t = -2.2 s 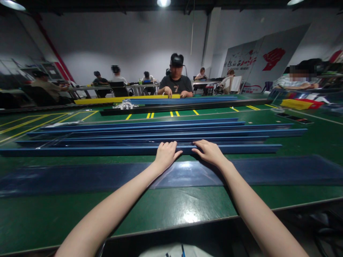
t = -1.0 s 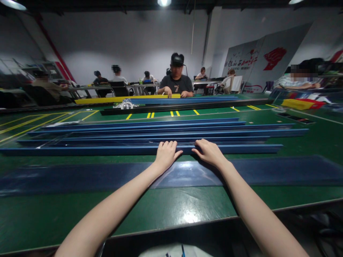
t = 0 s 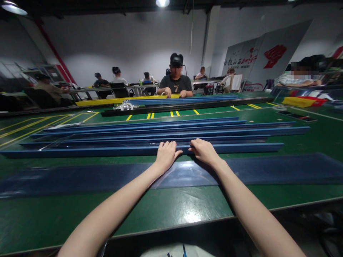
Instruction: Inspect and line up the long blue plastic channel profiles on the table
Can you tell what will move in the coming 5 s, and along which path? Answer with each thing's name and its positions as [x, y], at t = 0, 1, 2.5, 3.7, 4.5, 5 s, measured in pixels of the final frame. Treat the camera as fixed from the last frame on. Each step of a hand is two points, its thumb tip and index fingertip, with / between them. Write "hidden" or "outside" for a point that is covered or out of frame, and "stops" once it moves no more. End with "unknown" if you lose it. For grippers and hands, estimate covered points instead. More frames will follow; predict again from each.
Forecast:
long blue plastic channel profile: [143, 148] [155, 148] [165, 148] [170, 147] stops
right hand: [191, 148]/[191, 149] [202, 149]/[203, 149] [198, 150]/[201, 149] [199, 150]/[202, 149] [196, 151]/[195, 148] [196, 150]/[195, 148]

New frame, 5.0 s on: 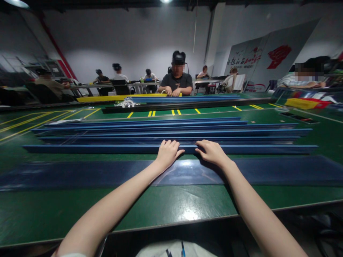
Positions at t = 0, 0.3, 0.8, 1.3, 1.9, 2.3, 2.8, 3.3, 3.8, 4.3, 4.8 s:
left hand: [184, 151]/[177, 148] [184, 151]/[177, 148] [184, 151]/[177, 148] [184, 151]/[177, 148] [184, 151]/[177, 148] [184, 151]/[179, 147] [184, 151]/[178, 147] [184, 151]/[177, 147] [184, 151]/[176, 147] [184, 151]/[181, 146] [183, 151]/[185, 146]

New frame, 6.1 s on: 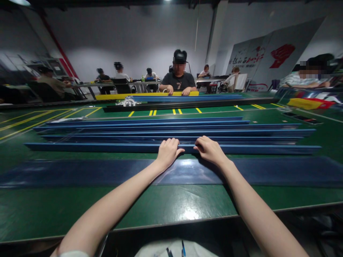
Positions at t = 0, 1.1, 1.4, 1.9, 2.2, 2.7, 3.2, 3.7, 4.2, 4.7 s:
long blue plastic channel profile: [173, 146] [186, 146] [185, 146] [186, 146] [196, 146] [195, 146] [195, 146] [200, 146] stops
right hand: [195, 147]/[196, 148] [206, 147]/[208, 148] [200, 148]/[203, 148] [197, 147]/[199, 147] [205, 147]/[208, 147] [197, 148]/[200, 147] [199, 147]/[202, 147] [204, 146]/[207, 148] [199, 147]/[202, 147] [198, 148]/[199, 145]

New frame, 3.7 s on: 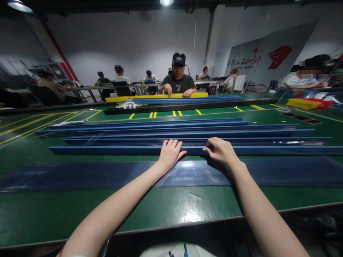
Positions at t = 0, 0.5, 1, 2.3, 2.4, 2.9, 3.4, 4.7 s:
right hand: [205, 148]/[208, 149] [200, 149]/[203, 149] [199, 149]/[199, 147] stops

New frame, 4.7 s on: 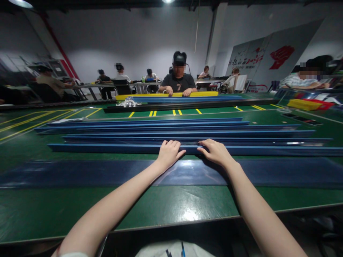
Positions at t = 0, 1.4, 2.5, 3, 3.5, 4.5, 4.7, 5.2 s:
long blue plastic channel profile: [200, 147] [201, 147] [200, 147] [200, 147] [200, 147] [212, 147] stops
right hand: [199, 148]/[198, 146] [199, 148]/[201, 149] [190, 150]/[191, 148] [190, 149]/[193, 149] [190, 148]/[193, 148] [202, 147]/[205, 148] [207, 147]/[210, 148] [197, 148]/[201, 148]

